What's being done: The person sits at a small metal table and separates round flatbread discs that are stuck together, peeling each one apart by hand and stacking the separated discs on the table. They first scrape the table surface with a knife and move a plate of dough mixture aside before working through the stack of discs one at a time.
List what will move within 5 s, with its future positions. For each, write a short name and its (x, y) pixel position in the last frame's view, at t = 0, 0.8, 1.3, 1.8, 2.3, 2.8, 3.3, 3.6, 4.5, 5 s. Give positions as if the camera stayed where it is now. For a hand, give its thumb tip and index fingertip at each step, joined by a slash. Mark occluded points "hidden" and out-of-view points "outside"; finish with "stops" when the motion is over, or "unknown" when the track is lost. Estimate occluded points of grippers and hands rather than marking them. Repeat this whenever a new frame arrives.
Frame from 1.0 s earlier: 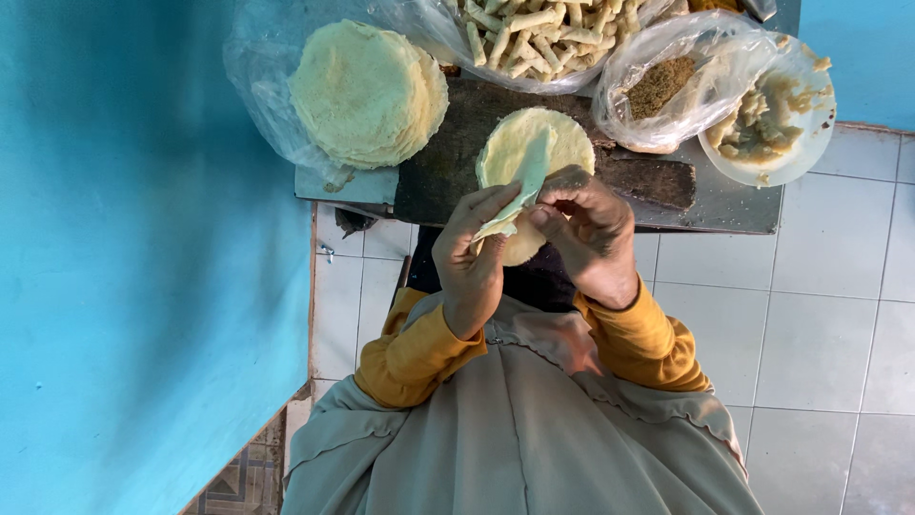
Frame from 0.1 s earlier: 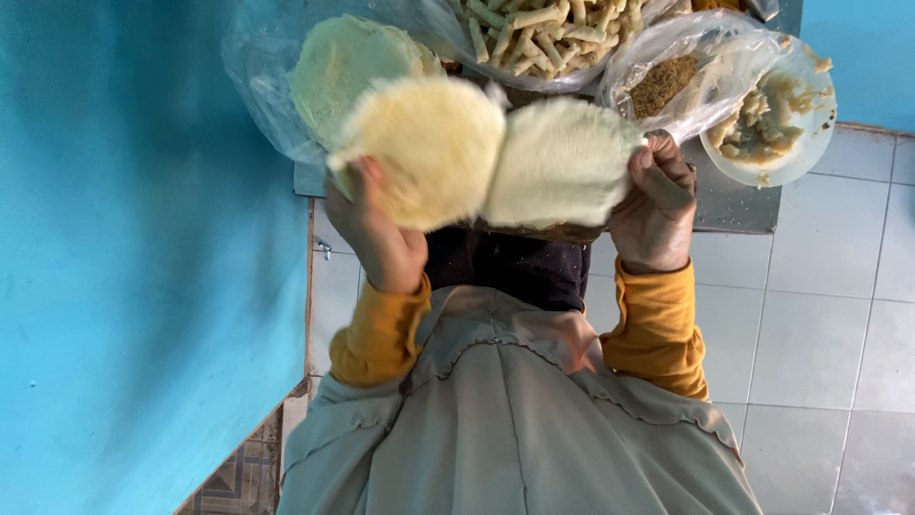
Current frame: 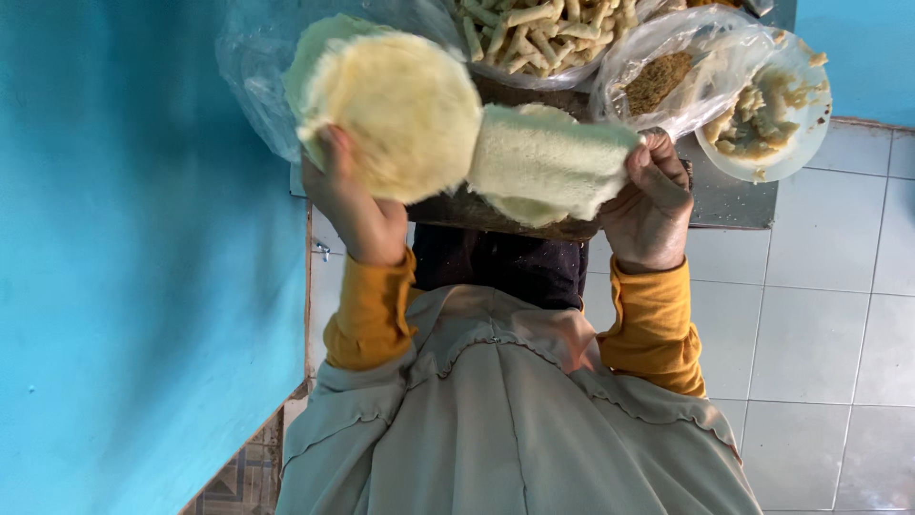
round yellowish flatbread disc: (393, 117) (365, 97) stops
thin pale flatbread disc: (549, 164) (551, 187) (533, 186) (529, 202) (522, 206) (534, 213) (532, 205) (537, 216) (528, 223) (526, 220)
left hand: (329, 138)/(334, 131) (541, 201)/(537, 181) (527, 200)/(524, 187) (508, 201)/(503, 194) (507, 196)/(500, 190) (509, 207)/(508, 187) (509, 209)/(507, 204) (508, 215)/(501, 204) (521, 220)/(519, 197) (503, 212)/(501, 202)
right hand: (642, 154)/(643, 143) (571, 190)/(562, 174) (562, 198)/(557, 178) (559, 198)/(565, 181) (555, 210)/(560, 193) (550, 200)/(553, 184) (566, 211)/(559, 193) (556, 200)/(561, 185) (534, 234)/(542, 204) (552, 221)/(554, 205)

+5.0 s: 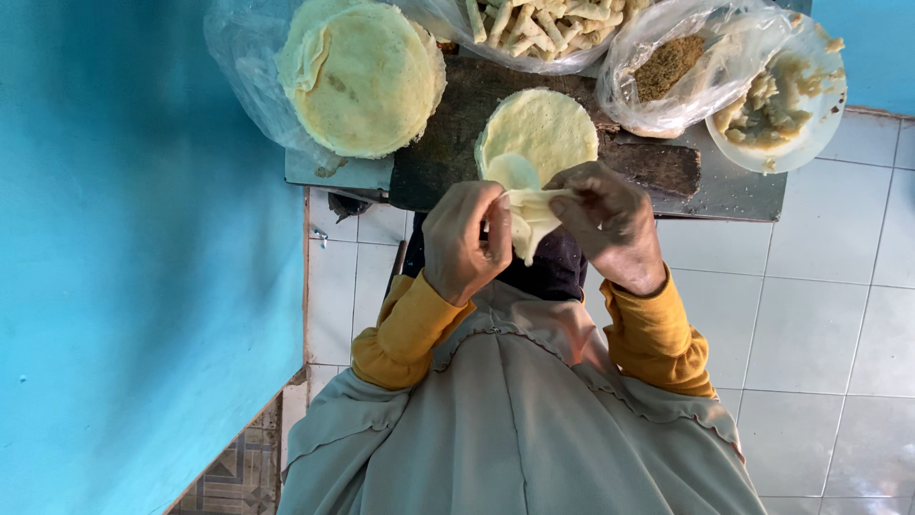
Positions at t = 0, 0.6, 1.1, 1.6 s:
right hand: (554, 208)/(556, 192) (564, 206)/(569, 180) (561, 197)/(568, 185) (540, 211)/(550, 175)

